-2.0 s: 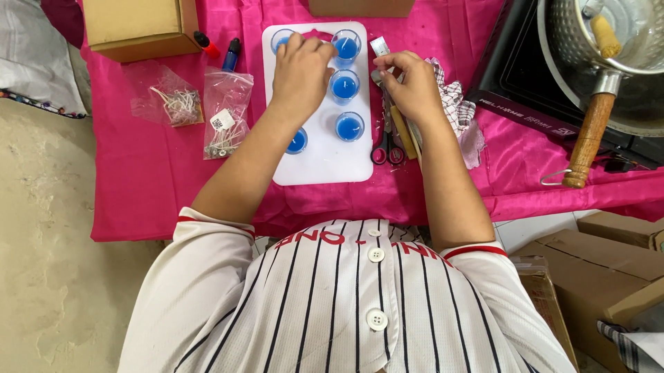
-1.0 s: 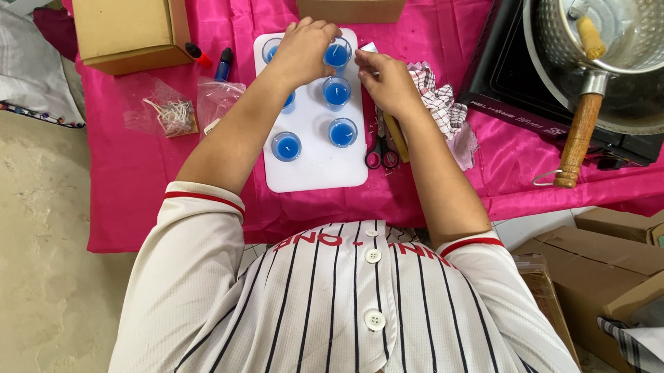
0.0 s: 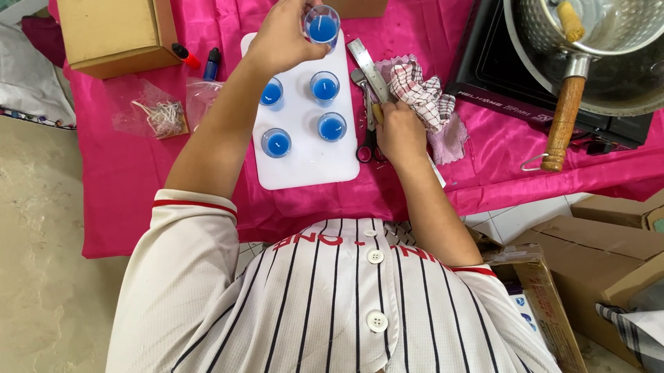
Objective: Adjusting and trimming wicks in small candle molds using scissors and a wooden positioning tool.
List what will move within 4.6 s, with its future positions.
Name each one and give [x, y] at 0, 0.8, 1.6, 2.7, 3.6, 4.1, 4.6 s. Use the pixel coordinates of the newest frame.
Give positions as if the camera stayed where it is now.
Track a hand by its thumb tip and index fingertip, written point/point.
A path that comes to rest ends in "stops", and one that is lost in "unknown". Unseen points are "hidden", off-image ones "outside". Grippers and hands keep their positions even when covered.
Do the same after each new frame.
blue candle in small glass: [322, 27] [357, 79] [369, 78] [369, 72] stops
wooden-handled metal spatula: [377, 110] [408, 100] [487, 69] [472, 90] [486, 72] [477, 71] [485, 71]
left hand: [330, 54]/[319, 7] [367, 99]/[350, 62] [383, 97]/[360, 61] [385, 88]/[358, 55] stops
right hand: [380, 122]/[386, 113] [410, 106]/[410, 96] [455, 108]/[467, 94] [420, 129]/[429, 125] [421, 124]/[430, 121] stops

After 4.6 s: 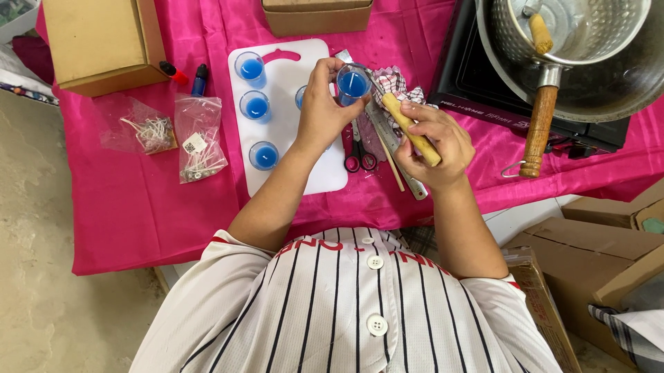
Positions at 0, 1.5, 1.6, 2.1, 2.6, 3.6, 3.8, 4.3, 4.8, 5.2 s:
blue candle in small glass: [353, 83] [384, 93] [389, 94] [407, 101] [410, 103] [404, 101] stops
wooden-handled metal spatula: [396, 110] [424, 122] [429, 123] [448, 133] [451, 137] [443, 140] stops
left hand: [368, 98]/[342, 66] [397, 110]/[379, 77] [401, 112]/[385, 77] [417, 118]/[404, 85] [419, 121]/[408, 87] [413, 119]/[401, 84] stops
right hand: [405, 131]/[412, 128] [434, 149]/[439, 146] [438, 150]/[442, 148] [451, 158]/[459, 158] stops

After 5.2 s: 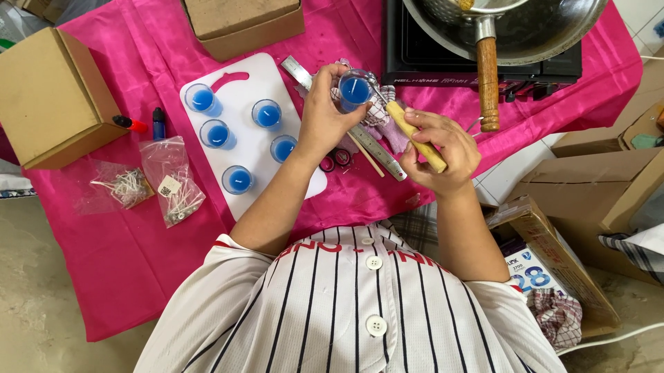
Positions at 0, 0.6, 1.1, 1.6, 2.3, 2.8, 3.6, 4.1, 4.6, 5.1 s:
blue candle in small glass: [355, 89] [354, 89] [355, 89] [354, 88] [354, 83] [352, 81] [349, 77] [345, 75] stops
wooden-handled metal spatula: [399, 114] [405, 112] [407, 113] [402, 112] [402, 106] [404, 98] [395, 87] [385, 86] [385, 86] [386, 55]
left hand: [369, 105]/[348, 74] [369, 105]/[348, 73] [369, 105]/[349, 74] [369, 105]/[348, 74] [369, 100]/[345, 68] [367, 97]/[345, 66] [361, 95]/[343, 62] [356, 91]/[339, 60] [358, 89]/[338, 60] [357, 95]/[335, 65]
right hand: [410, 137]/[415, 134] [411, 136]/[416, 132] [412, 135]/[418, 131] [413, 136]/[417, 131] [411, 129]/[415, 127] [409, 124]/[412, 121] [406, 116]/[407, 113] [400, 114]/[404, 109] [400, 113]/[403, 108] [401, 88]/[409, 80]

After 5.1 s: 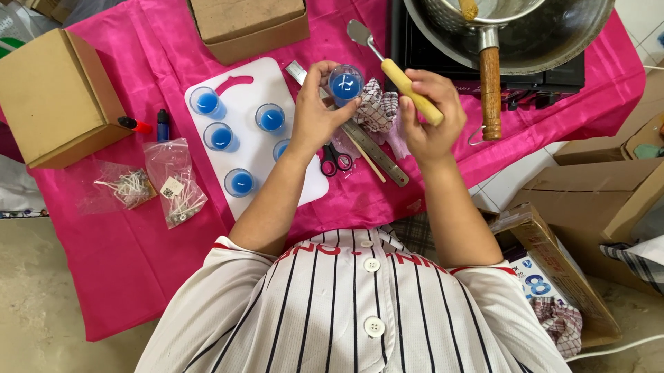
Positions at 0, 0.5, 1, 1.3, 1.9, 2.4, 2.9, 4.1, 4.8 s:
blue candle in small glass: [345, 84] [328, 87] [327, 89] [331, 90] [345, 95] [348, 96] stops
wooden-handled metal spatula: [393, 72] [339, 135] [323, 150] stops
checkered cloth: [375, 106] [375, 106] [375, 106] [354, 92] [350, 95] [351, 95] [353, 94] [346, 88] [357, 94]
left hand: [361, 101]/[339, 71] [342, 103]/[319, 73] [342, 106]/[319, 75] [346, 107]/[323, 75] [357, 111]/[339, 78] stops
right hand: [405, 96]/[413, 88] [342, 129]/[340, 118] [349, 116]/[347, 104] [363, 107]/[366, 95] [356, 73]/[350, 75] [354, 78]/[356, 76] [358, 68]/[359, 74] [362, 85]/[352, 79] [354, 70]/[354, 67]

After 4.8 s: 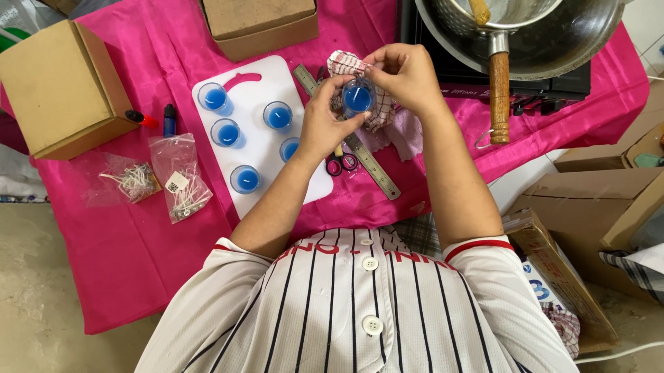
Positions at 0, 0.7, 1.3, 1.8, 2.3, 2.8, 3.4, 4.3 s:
blue candle in small glass: [358, 96] [359, 97] [351, 91] [349, 88] [350, 88] [354, 87] [347, 81] [353, 90]
checkered cloth: [369, 93] [370, 94] [372, 95] [368, 99] [368, 103] [363, 117] [361, 111] [368, 101]
left hand: [369, 114]/[351, 79] [370, 113]/[351, 79] [365, 107]/[343, 76] [366, 104]/[341, 76] [366, 104]/[341, 73] [369, 104]/[347, 73] [364, 96]/[337, 68] [362, 107]/[342, 75]
right hand: [363, 71]/[363, 67] [369, 78]/[364, 74] [376, 71]/[385, 78] [368, 85]/[368, 75] [374, 96]/[372, 83] [370, 98]/[359, 90] [365, 104]/[362, 101] [348, 113]/[356, 51]

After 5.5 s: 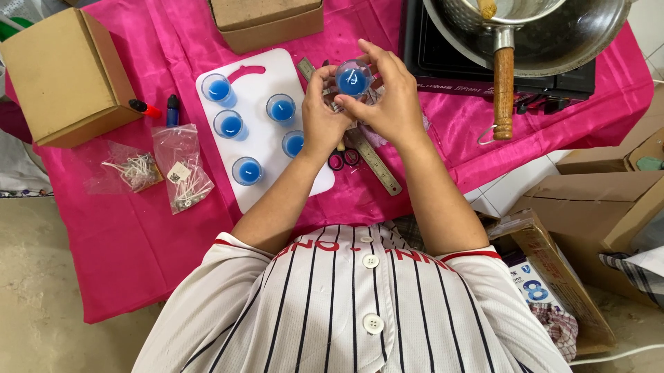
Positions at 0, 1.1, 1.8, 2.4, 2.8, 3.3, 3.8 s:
blue candle in small glass: [353, 81] [323, 72] [321, 78] [330, 78] [332, 79] [346, 89] [348, 89]
wooden-handled metal spatula: [340, 146] [340, 146] [340, 82] [379, 49] [370, 52] [375, 78] [391, 79]
left hand: [358, 102]/[340, 74] [339, 92]/[308, 60] [335, 97]/[306, 67] [346, 97]/[316, 69] [347, 97]/[321, 64] [358, 106]/[340, 70] [360, 107]/[341, 74]
right hand: [335, 100]/[360, 40] [357, 102]/[355, 84] [361, 113]/[352, 99] [397, 89]/[404, 74] [393, 84]/[401, 70] [396, 97]/[401, 86] [411, 100]/[417, 88]

